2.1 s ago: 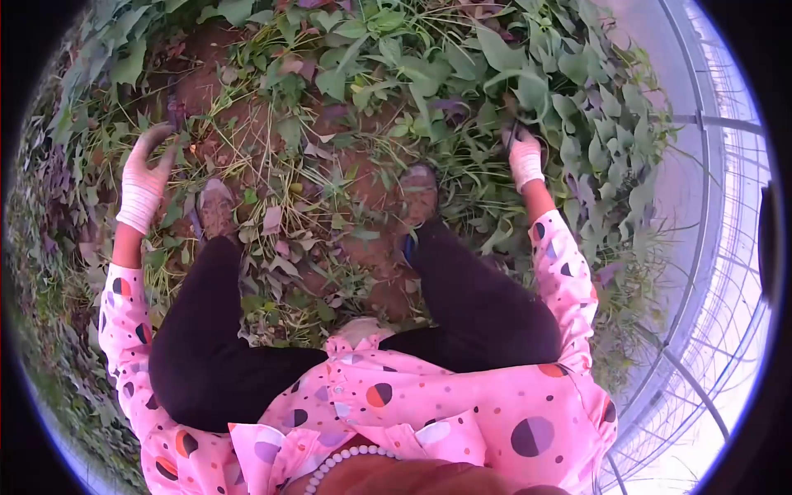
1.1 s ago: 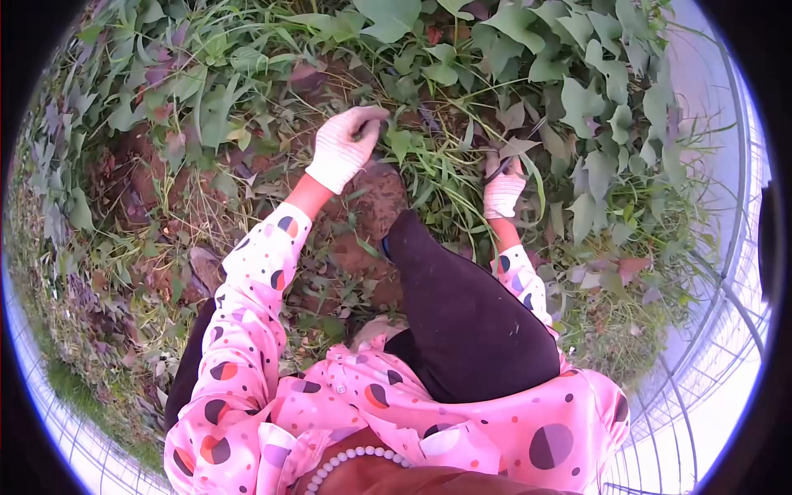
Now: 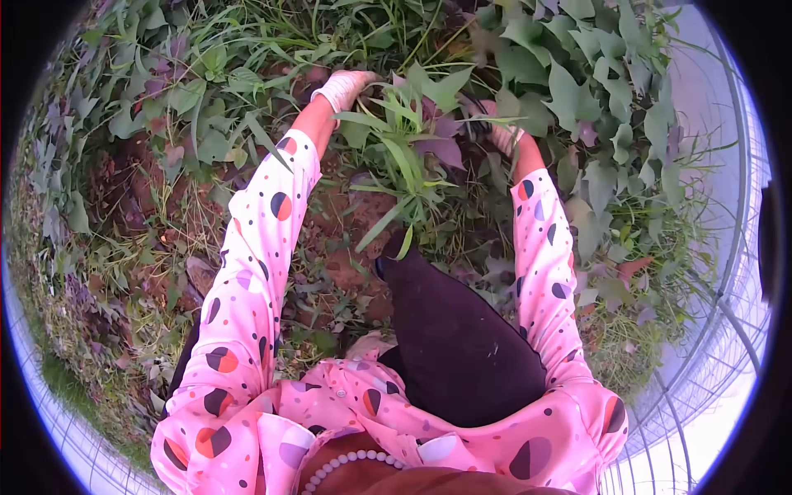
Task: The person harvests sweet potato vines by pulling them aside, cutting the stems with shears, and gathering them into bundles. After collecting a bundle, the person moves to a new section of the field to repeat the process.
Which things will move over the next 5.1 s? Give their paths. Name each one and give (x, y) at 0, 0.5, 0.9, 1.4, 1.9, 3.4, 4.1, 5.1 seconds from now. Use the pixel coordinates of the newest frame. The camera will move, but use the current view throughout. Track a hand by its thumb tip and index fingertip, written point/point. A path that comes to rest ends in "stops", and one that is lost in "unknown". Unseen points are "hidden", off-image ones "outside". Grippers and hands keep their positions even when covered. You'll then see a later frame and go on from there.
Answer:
black-handled shears: (474, 118) (518, 135) (552, 151) (589, 173) (536, 200) hidden (519, 120) (508, 66)
bundle of sweet potato vines: hidden (432, 77) (410, 83) (159, 168) (250, 158) (399, 59) (401, 73) (398, 79)
left hand: (378, 76)/(379, 84) (398, 97)/(395, 98) (361, 99)/(366, 102) (130, 241)/(138, 232) (255, 204)/(248, 200) (390, 83)/(386, 69) (387, 103)/(383, 87) (388, 114)/(386, 98)
right hand: (468, 119)/(466, 103) (473, 139)/(480, 135) (459, 131)/(468, 138) (599, 155)/(583, 154) (524, 203)/(519, 207) (551, 98)/(548, 97) (534, 102)/(503, 111) (506, 80)/(516, 80)

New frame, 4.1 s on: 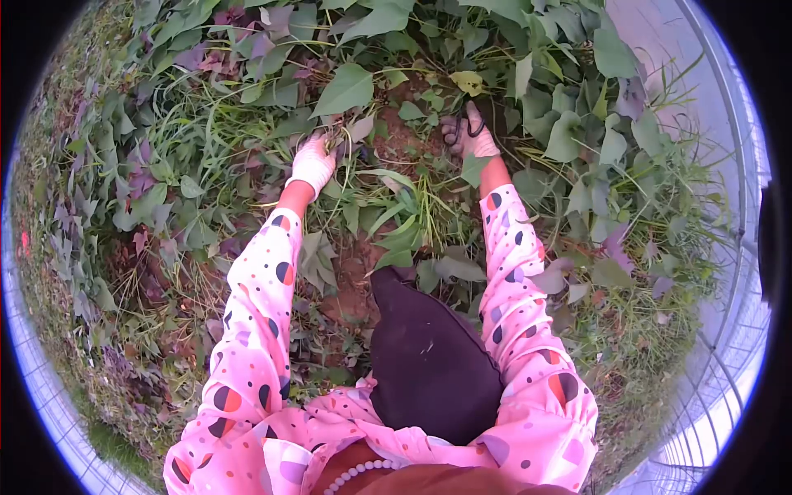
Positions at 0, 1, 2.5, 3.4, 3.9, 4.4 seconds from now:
black-handled shears: (463, 124) (440, 72) (470, 105) (468, 58) (393, 198) (567, 171)
bundle of sweet potato vines: (340, 118) (334, 126) (255, 198) (307, 175) (339, 154) (248, 216)
left hand: (335, 150)/(329, 135) (335, 161)/(329, 147) (238, 219)/(231, 205) (343, 215)/(335, 193) (357, 211)/(372, 180) (192, 230)/(187, 224)
right hand: (472, 100)/(445, 121) (442, 88)/(455, 83) (482, 80)/(456, 95) (460, 71)/(476, 66) (375, 203)/(379, 212) (563, 165)/(561, 165)

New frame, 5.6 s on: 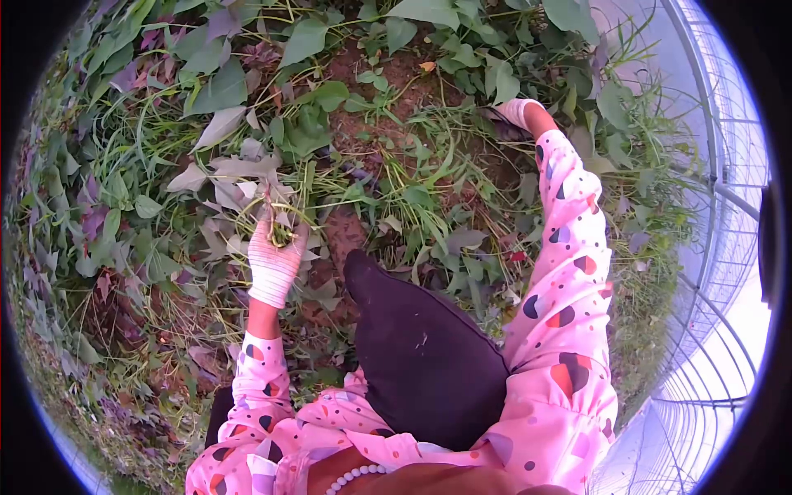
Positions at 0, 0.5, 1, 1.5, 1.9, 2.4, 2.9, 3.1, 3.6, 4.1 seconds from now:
black-handled shears: (494, 115) (485, 123) (435, 158) (492, 125) (494, 123) (491, 128) (492, 125) (492, 127) (492, 116) (508, 117)
bundle of sweet potato vines: (254, 196) (261, 192) (296, 183) (314, 211) (294, 224) (300, 220) (311, 211) (312, 209) (321, 211) (321, 211)
left hand: (300, 229)/(284, 204) (305, 226)/(294, 203) (357, 214)/(351, 199) (265, 228)/(275, 204) (220, 238)/(232, 226) (245, 223)/(257, 212) (260, 214)/(275, 208) (262, 214)/(276, 207) (275, 217)/(285, 211) (276, 217)/(286, 218)
right hand: (482, 105)/(488, 118) (482, 127)/(494, 124) (425, 194)/(424, 183) (489, 122)/(498, 134) (492, 118)/(502, 131) (486, 115)/(498, 129) (493, 115)/(502, 127) (494, 115)/(503, 130) (491, 106)/(501, 120) (510, 116)/(524, 122)

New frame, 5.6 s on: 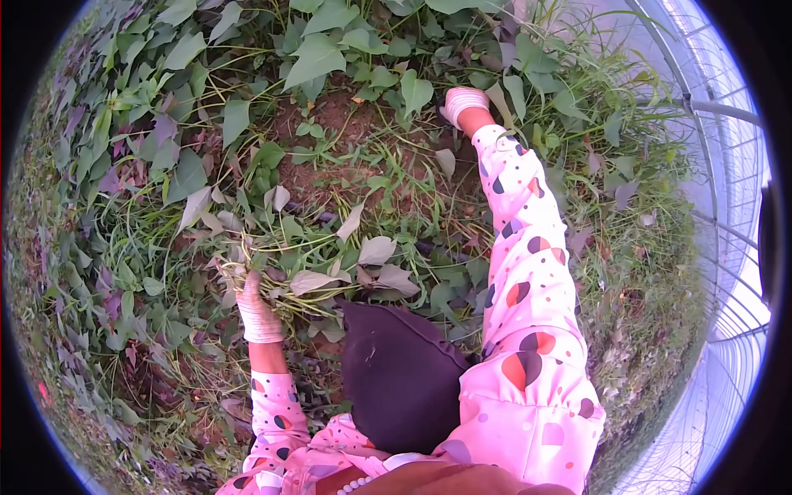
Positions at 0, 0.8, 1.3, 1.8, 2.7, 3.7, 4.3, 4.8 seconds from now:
black-handled shears: (444, 111) (442, 87) (441, 75) (426, 71) (332, 246) (500, 178) (498, 198) (501, 203)
bundle of sweet potato vines: (291, 260) (283, 261) (288, 255) (292, 241) (287, 250) (256, 265) (200, 300) (239, 334)
left hand: (258, 273)/(262, 266) (254, 268)/(265, 268) (258, 260)/(271, 262) (272, 246)/(274, 242) (325, 288)/(316, 252) (214, 278)/(202, 264) (148, 340)/(140, 330) (212, 359)/(193, 353)
right hand: (449, 108)/(456, 107) (435, 84)/(441, 86) (435, 83)/(451, 82) (425, 77)/(436, 76) (321, 266)/(319, 282) (496, 174)/(486, 182) (516, 182)/(492, 190) (518, 194)/(496, 192)

